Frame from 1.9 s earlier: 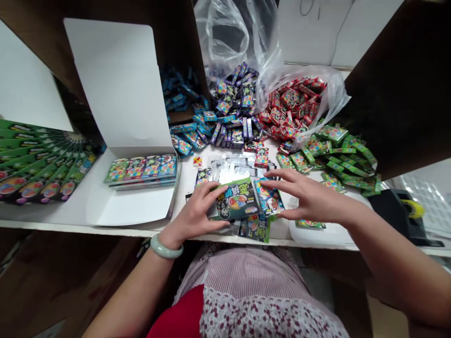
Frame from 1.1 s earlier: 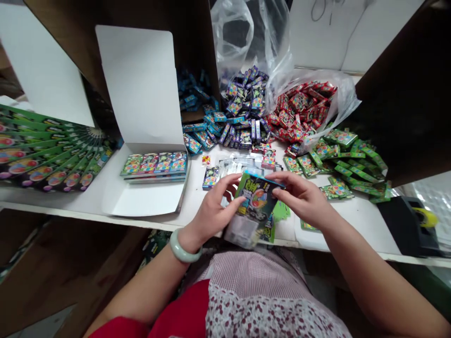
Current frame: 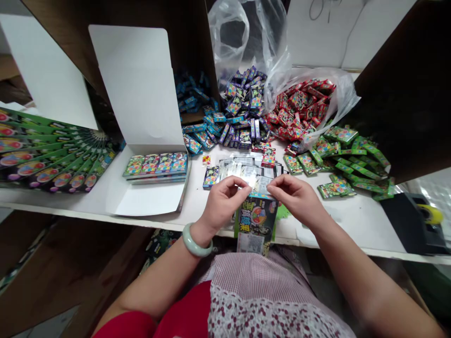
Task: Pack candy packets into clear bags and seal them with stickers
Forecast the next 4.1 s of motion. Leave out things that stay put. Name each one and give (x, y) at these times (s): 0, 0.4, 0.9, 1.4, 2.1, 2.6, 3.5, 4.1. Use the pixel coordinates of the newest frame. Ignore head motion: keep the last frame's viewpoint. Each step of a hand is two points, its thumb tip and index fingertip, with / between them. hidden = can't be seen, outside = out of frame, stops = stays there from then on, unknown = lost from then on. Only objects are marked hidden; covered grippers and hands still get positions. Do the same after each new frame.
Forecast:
clear bag with printed card: (255, 223) (248, 221) (249, 225) (272, 218) (282, 218) (260, 222) (194, 218) (145, 161)
blue candy packet: (259, 197) (253, 197) (255, 198) (272, 192) hidden hidden (204, 199) (175, 157)
left hand: (250, 190)/(247, 191) (251, 192)/(247, 195) (246, 193)/(247, 198) (244, 197)/(246, 194) (248, 192)/(248, 189) (252, 195)/(252, 195) (207, 218)/(211, 203) (192, 181)/(190, 162)
right hand: (267, 191)/(269, 193) (264, 195)/(268, 200) (272, 206)/(267, 201) (300, 199)/(294, 189) (342, 207)/(341, 210) (261, 189)/(266, 191) (268, 192)/(260, 187) (265, 190)/(263, 172)

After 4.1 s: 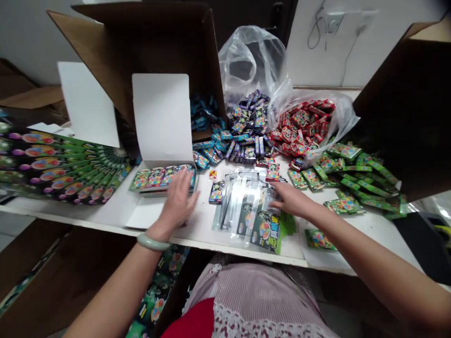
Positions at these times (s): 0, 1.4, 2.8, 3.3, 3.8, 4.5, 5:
clear bag with printed card: (255, 208) (245, 188) (263, 229) (259, 230) (260, 236) (260, 232) (262, 232)
left hand: (200, 196)/(199, 177) (241, 180)/(241, 174) (256, 193)/(254, 191) (251, 195)/(253, 198) (256, 203)/(256, 202) (254, 197)/(252, 195) (257, 196)/(255, 194)
right hand: (270, 205)/(268, 187) (267, 177)/(268, 159) (274, 198)/(277, 198) (274, 202)/(273, 202) (277, 208)/(275, 205) (307, 202)/(302, 195) (325, 216)/(325, 220)

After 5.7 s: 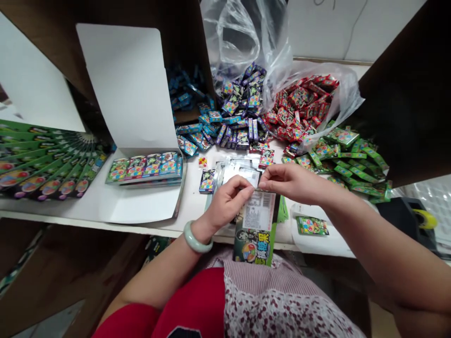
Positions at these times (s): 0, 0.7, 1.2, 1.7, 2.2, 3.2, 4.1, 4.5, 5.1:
clear bag with printed card: (256, 226) (251, 215) (235, 185) (243, 185) (248, 186) (251, 194) (251, 194) (251, 196) (241, 188)
green candy packet: hidden hidden (326, 146) (297, 164) (290, 171) (288, 190) (287, 192) (281, 198) hidden
left hand: (253, 189)/(252, 194) (240, 177)/(237, 173) (217, 183)/(207, 175) (230, 188)/(223, 169) (244, 199)/(254, 173) (244, 212)/(252, 175) (246, 217)/(251, 176) (247, 217)/(252, 178) (240, 209)/(239, 172)
right hand: (258, 186)/(265, 191) (272, 174)/(270, 175) (322, 148)/(324, 144) (307, 168)/(302, 164) (286, 178)/(298, 166) (296, 205)/(279, 182) (296, 205)/(279, 180) (286, 209)/(271, 181) (271, 159)/(273, 151)

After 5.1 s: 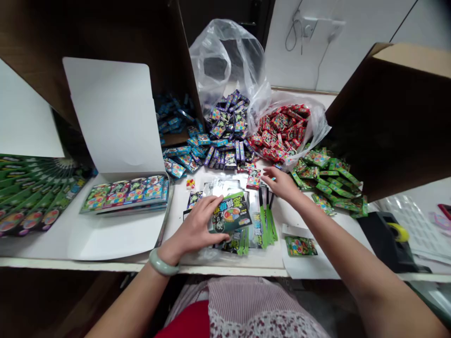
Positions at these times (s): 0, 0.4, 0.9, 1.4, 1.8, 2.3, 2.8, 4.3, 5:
clear bag with printed card: (229, 213) (221, 209) (227, 212) (230, 215) (230, 218) (232, 216) (230, 216) (229, 210) (218, 210)
red candy packet: (254, 178) (258, 171) (258, 188) (261, 212) (263, 212) (264, 213) (268, 220) hidden hidden
left hand: (228, 236)/(227, 197) (219, 230)/(215, 193) (225, 232)/(222, 194) (229, 238)/(228, 196) (228, 243)/(230, 201) (230, 240)/(230, 199) (228, 239)/(228, 198) (226, 237)/(219, 196) (216, 232)/(208, 195)
right hand: (258, 181)/(260, 173) (262, 177)/(260, 172) (258, 202)/(256, 179) (270, 226)/(249, 203) (269, 221)/(251, 205) (269, 229)/(254, 208) (276, 241)/(259, 212) (245, 164)/(245, 160) (260, 173)/(259, 171)

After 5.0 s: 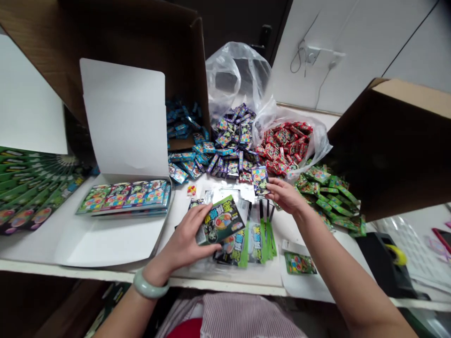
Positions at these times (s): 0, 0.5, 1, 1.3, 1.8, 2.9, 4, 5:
clear bag with printed card: (221, 221) (219, 222) (217, 219) (217, 221) (230, 227) (234, 235) (204, 234) (215, 228)
purple candy packet: (259, 179) (250, 220) (244, 228) (253, 225) (269, 212) (261, 227) hidden hidden
left hand: (217, 243)/(213, 205) (218, 243)/(215, 206) (216, 244)/(210, 206) (217, 245)/(211, 207) (224, 252)/(224, 211) (229, 264)/(232, 218) (200, 279)/(190, 216) (212, 251)/(208, 212)
right hand: (265, 185)/(262, 184) (261, 211)/(261, 199) (260, 236)/(235, 222) (255, 240)/(248, 213) (270, 229)/(265, 198) (266, 245)/(251, 217) (188, 177)/(187, 167) (259, 229)/(250, 200)

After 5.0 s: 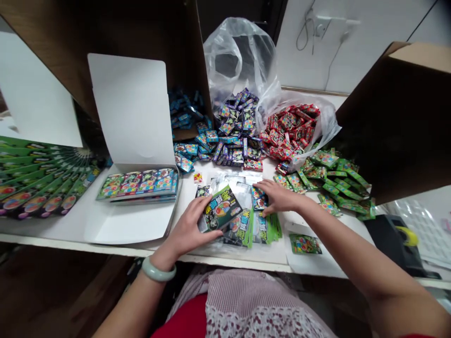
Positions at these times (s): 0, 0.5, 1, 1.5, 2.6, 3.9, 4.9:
clear bag with printed card: (221, 209) (232, 215) (235, 214) (237, 224) (244, 245) (248, 244) (250, 242)
blue candy packet: (259, 198) (263, 210) (255, 206) (245, 189) (248, 213) (248, 213) hidden
left hand: (219, 230)/(213, 195) (229, 238)/(228, 198) (232, 237)/(227, 199) (230, 216)/(223, 192) (240, 215)/(240, 209) (238, 221)/(240, 215) (241, 215)/(240, 212)
right hand: (264, 212)/(254, 185) (273, 227)/(250, 197) (255, 226)/(244, 193) (261, 205)/(265, 187) (258, 217)/(260, 215) (259, 220)/(256, 220) (295, 218)/(297, 223)

